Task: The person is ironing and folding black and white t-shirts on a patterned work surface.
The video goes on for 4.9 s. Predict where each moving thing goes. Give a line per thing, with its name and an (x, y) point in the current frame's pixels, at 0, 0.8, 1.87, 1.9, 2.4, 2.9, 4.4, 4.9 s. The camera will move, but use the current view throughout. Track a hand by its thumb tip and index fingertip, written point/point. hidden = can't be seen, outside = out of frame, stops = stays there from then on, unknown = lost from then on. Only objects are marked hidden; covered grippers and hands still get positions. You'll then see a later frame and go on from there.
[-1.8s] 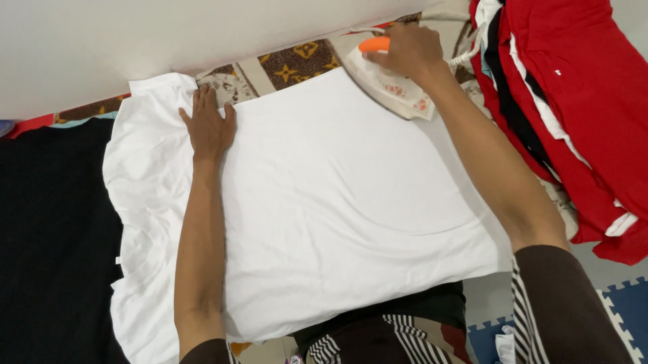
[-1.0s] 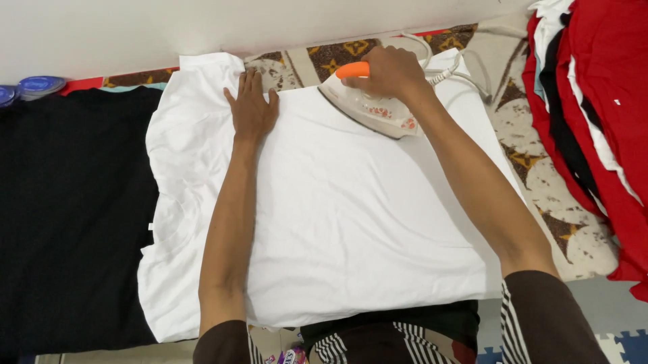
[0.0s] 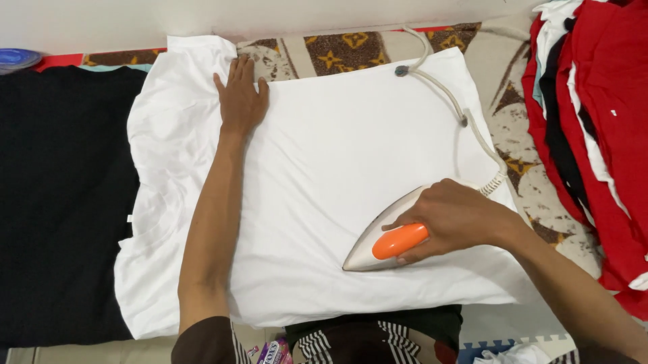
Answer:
white iron with orange handle: (405, 235) (458, 90) (503, 195) (501, 202) (506, 251) (508, 198) (485, 276) (457, 286)
white t-shirt: (309, 187) (309, 187) (309, 187) (309, 187) (309, 187) (330, 198) (324, 190) (326, 188)
left hand: (260, 78)/(251, 60) (263, 78)/(255, 59) (320, 174)/(315, 146) (322, 184)/(317, 155) (350, 240)/(355, 221) (492, 307)/(505, 320) (314, 324)/(342, 330) (284, 347)/(309, 344)
right hand: (403, 260)/(392, 234) (438, 81)/(472, 82) (483, 200)/(488, 189) (485, 211)/(488, 198) (492, 263)/(504, 251) (474, 189)/(532, 183) (467, 280)/(502, 278) (449, 306)/(441, 285)

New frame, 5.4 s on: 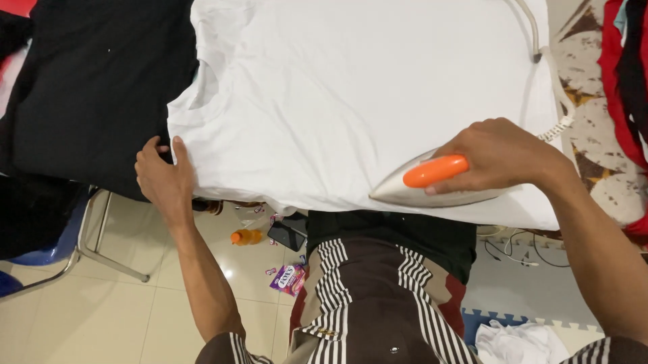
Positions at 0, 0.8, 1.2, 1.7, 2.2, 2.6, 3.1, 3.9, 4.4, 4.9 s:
white iron with orange handle: (443, 182) (394, 112) (350, 75) (287, 58) (271, 42) (271, 38) (243, 27) (235, 26) (247, 9) (250, 6)
white t-shirt: (359, 96) (362, 89) (368, 114) (357, 102) (351, 102) (361, 106) (349, 108) (345, 108) (351, 106) (350, 106)
left hand: (175, 141)/(159, 140) (164, 142)/(165, 145) (165, 145)/(168, 148) (165, 143)/(169, 151) (186, 60)/(176, 54) (186, 14)/(181, 30) (182, 47)/(170, 68) (173, 54)/(174, 67) stops
right hand: (429, 195)/(444, 186) (371, 111)/(387, 96) (325, 65)/(341, 51) (265, 65)/(289, 52) (241, 40)/(265, 31) (240, 38)/(267, 29) (215, 18)/(241, 7) (197, 19)/(215, 3) (220, 3)/outside outside

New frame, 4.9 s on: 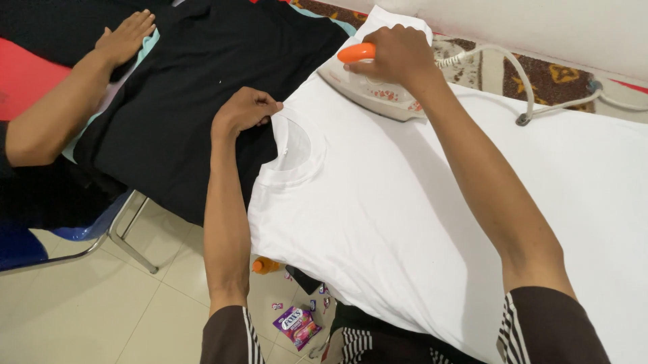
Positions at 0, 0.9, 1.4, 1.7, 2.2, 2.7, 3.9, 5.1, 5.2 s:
white iron with orange handle: (375, 85) (361, 91) (376, 90) (371, 85) (364, 83) (379, 162) (305, 203) (361, 262) (362, 231)
white t-shirt: (440, 207) (435, 203) (436, 211) (438, 207) (433, 208) (436, 211) (436, 205) (436, 210) (431, 224)
left hand: (281, 105)/(277, 117) (280, 104)/(277, 114) (281, 105)/(278, 113) (280, 105)/(278, 113) (277, 106)/(277, 113) (276, 108)/(278, 109) (256, 259)/(270, 254) (243, 280)/(256, 276) (238, 282)/(253, 275)
right hand: (352, 67)/(378, 64) (337, 83)/(369, 73) (351, 80)/(379, 75) (342, 68)/(370, 64) (337, 54)/(374, 56) (358, 178)/(365, 159) (280, 210)/(296, 193) (347, 281)/(361, 256) (340, 238)/(362, 220)

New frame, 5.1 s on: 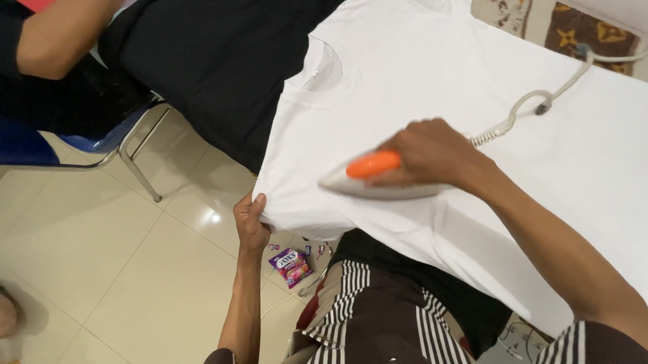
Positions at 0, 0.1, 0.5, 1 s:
white iron with orange handle: (387, 176) (390, 149) (419, 238) (456, 146)
white t-shirt: (461, 147) (454, 158) (464, 156) (474, 174)
right hand: (372, 190)/(386, 173) (369, 151)/(390, 141) (402, 279)/(415, 254) (428, 132)/(454, 130)

